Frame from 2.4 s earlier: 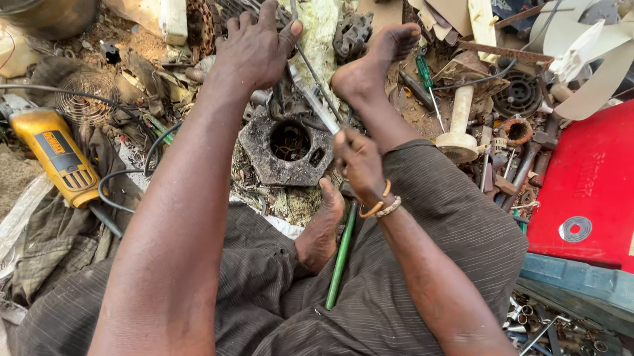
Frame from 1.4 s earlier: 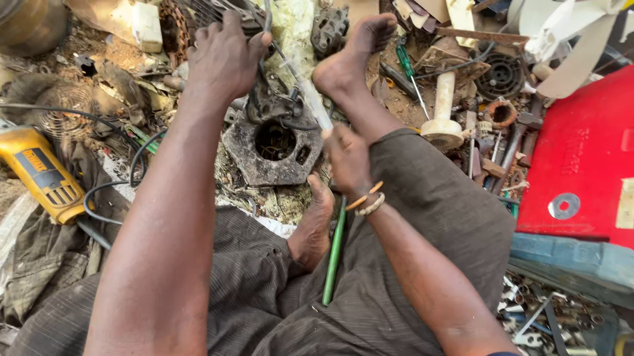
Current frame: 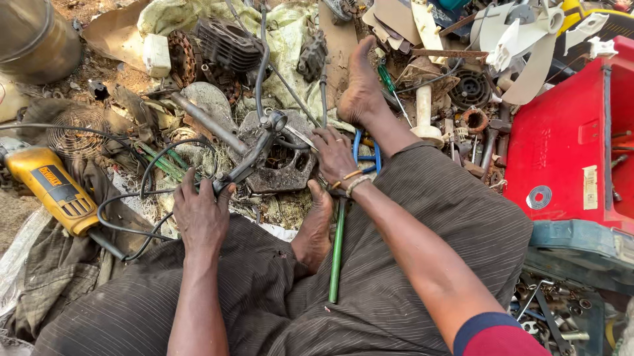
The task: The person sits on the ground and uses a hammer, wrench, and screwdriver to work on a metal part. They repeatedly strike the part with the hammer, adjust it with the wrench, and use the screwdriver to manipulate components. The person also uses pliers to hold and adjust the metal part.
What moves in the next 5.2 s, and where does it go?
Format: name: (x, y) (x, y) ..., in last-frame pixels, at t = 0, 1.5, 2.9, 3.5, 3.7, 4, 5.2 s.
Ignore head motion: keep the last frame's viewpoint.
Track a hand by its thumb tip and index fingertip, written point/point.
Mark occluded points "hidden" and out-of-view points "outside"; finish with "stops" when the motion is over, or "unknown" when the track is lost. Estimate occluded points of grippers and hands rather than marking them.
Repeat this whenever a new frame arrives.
silver ring wrench: (300, 136) (338, 143) (326, 122) (331, 142) (342, 143) (347, 136) (321, 164)
grey brake caliper with hose: (312, 56) (312, 56) (312, 56) (312, 56) (317, 91) (324, 135) (195, 156)
metal steering stem with fork clamp: (236, 144) (229, 144) (207, 136) stops
black power cord: (149, 188) (149, 188) outside (57, 247) stops
left hand: (232, 188)/(215, 194) (245, 203)/(225, 214) (45, 254)/(35, 251) (316, 123)/(314, 121) (332, 144)/(320, 150) (307, 136)/(303, 138) (183, 177)/(177, 180)
right hand: (313, 150)/(309, 134) (324, 161)/(335, 161) (314, 154)/(322, 151) (310, 174)/(320, 174) (328, 159)/(319, 160) (347, 150)/(317, 162) (308, 174)/(300, 188)

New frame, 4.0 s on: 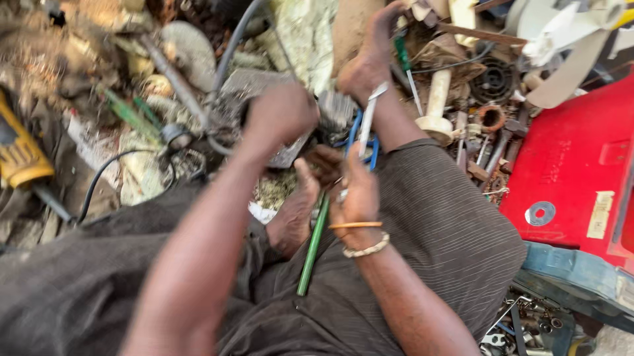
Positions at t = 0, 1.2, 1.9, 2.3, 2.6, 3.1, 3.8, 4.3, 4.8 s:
silver ring wrench: (367, 124) (323, 153) (218, 188) (252, 197) (208, 197) (277, 178) (236, 231) (260, 221) (294, 175)
grey brake caliper with hose: (335, 111) (170, 111) (153, 103) (89, 73) (14, 91) (150, 71) (156, 79) (254, 120) (252, 133)
left hand: (313, 110)/(308, 110) (145, 140)/(137, 140) (110, 109)/(118, 120) outside/(37, 79) outside (113, 80)/(129, 99) (120, 85)/(135, 89) (215, 137)/(218, 146) (232, 166)/(217, 147)
right hand: (362, 141)/(321, 149) (307, 162)/(295, 175) (194, 221)/(209, 248) (237, 221)/(242, 244) (216, 226)/(229, 233) (274, 211)/(272, 224) (256, 241)/(258, 237) (270, 238)/(266, 238) (306, 201)/(296, 204)

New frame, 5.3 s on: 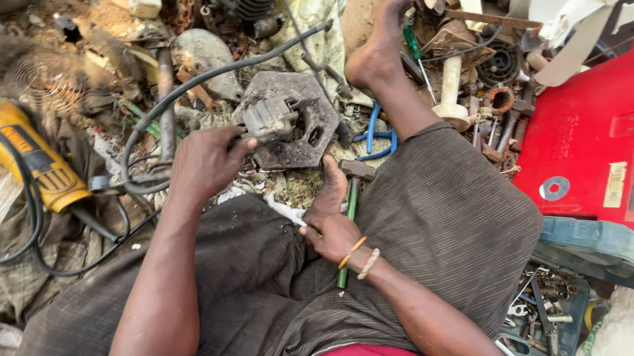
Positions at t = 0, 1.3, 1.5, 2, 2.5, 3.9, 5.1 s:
silver ring wrench: (287, 213) (300, 229) stops
grey brake caliper with hose: (269, 119) (276, 139) stops
bent metal rod bracket: (332, 74) (351, 155) (346, 180) (245, 137) (140, 91) (231, 83) (226, 101)
small flat metal plate: hidden hidden hidden hidden hidden (310, 142) (286, 162)
left hand: (255, 143)/(243, 142) (310, 176)/(309, 155) (334, 202)/(338, 174) (268, 149)/(279, 142) (139, 98)/(154, 95) (237, 121)/(243, 110) (231, 119)/(249, 118)
right hand: (302, 230)/(310, 230) (378, 202)/(361, 171) (365, 233)/(355, 193) (377, 180)/(379, 159) (271, 162)/(269, 167) (300, 162)/(302, 139) (301, 176)/(300, 156)

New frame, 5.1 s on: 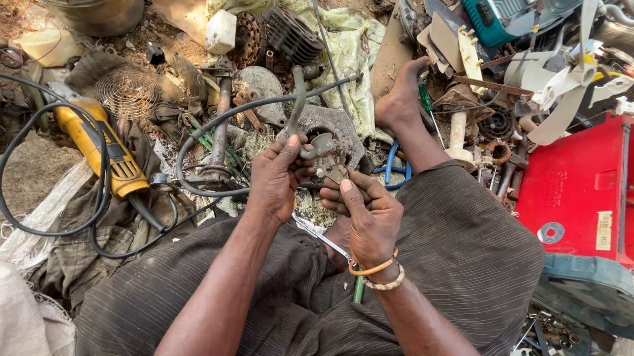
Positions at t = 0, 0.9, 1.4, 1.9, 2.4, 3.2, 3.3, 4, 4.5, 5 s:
green-handled screwdriver: (430, 111) (430, 111) (430, 111) (430, 111) (430, 111) (430, 111) (430, 111) (430, 111) (478, 114) (510, 152)
bent metal rod bracket: (295, 124) (297, 118) (243, 107) (281, 132) (305, 159) (254, 131) (254, 137) (262, 131) (278, 126) (261, 184)
small flat metal plate: (335, 173) (347, 177) (356, 187) hidden hidden hidden hidden hidden hidden hidden
left hand: (293, 139)/(305, 140) (299, 138)/(302, 135) (246, 120)/(245, 121) (280, 146)/(285, 150) (309, 162)/(298, 146) (270, 142)/(270, 133) (268, 148)/(267, 139) (273, 147)/(273, 136) (291, 141)/(294, 128) (255, 150)/(261, 164)
right hand: (347, 184)/(344, 171) (357, 177)/(357, 169) (368, 186)/(368, 180) (331, 203)/(327, 200) (318, 197)/(321, 173) (533, 201)/(554, 196) (463, 188)/(474, 180) (432, 156)/(432, 155) (488, 135)/(477, 125) (528, 163)/(487, 129)

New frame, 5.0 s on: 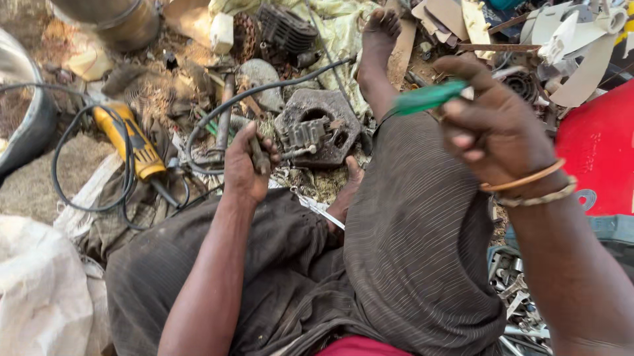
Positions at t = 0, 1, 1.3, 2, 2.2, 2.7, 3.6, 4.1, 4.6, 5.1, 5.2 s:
green-handled screwdriver: (451, 94) (365, 211) (340, 211) (304, 204) (309, 199) (353, 158) (328, 157) (332, 149) (345, 233) (337, 253) (337, 253)
bent metal rod bracket: (258, 155) (249, 140) (223, 148) (209, 195) (212, 191) (253, 136) (256, 125) (248, 115) (249, 99) (283, 99) (292, 97)
left hand: (250, 125)/(257, 138) (264, 123)/(275, 135) (241, 137)/(251, 143) (211, 178)/(224, 185) (217, 174)/(231, 182) (275, 118)/(283, 132) (268, 112)/(280, 123) (262, 109)/(276, 116) (266, 92)/(262, 98) (283, 103)/(281, 79) (292, 101)/(286, 80)
right hand: (465, 100)/(436, 77) (366, 238)/(370, 184) (353, 233)/(344, 209) (313, 215)/(302, 195) (317, 212)/(309, 192) (365, 172)/(359, 153) (329, 156)/(333, 154) (358, 167)/(351, 152) (354, 258)/(355, 240) (402, 185)/(407, 185) (407, 190)/(412, 194)

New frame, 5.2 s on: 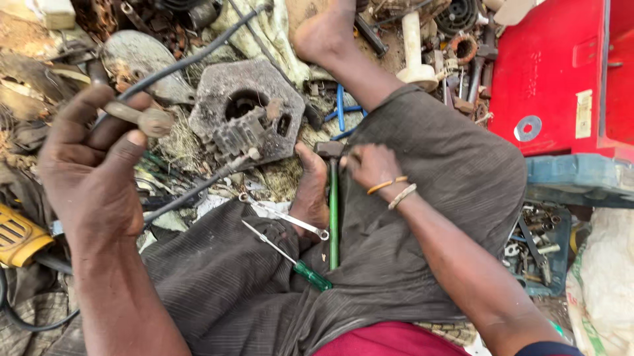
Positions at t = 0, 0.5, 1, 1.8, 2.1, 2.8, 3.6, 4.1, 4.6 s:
green-handled hammer: (334, 198) (352, 195) (337, 172) (218, 154) (290, 163) (344, 161) (335, 136) (325, 150) (312, 153)
bent metal rod bracket: (137, 116) (174, 104) (185, 110) (203, 111) (242, 107) (288, 113) (277, 110) (275, 110) (268, 108)
left hand: (141, 123)/(108, 88) (186, 120)/(156, 91) (185, 116)/(166, 102) (193, 119)/(195, 106) (222, 122)/(225, 100) (274, 121)/(278, 104) (267, 117)/(270, 102) (263, 115)/(263, 97) (259, 116)/(262, 100)
right hand: (345, 162)/(352, 163) (333, 172)/(333, 171) (335, 163)/(337, 138) (252, 148)/(256, 99) (312, 154)/(318, 109) (346, 156)/(353, 123) (340, 132)/(348, 95) (317, 141)/(322, 115) (309, 147)/(308, 114)

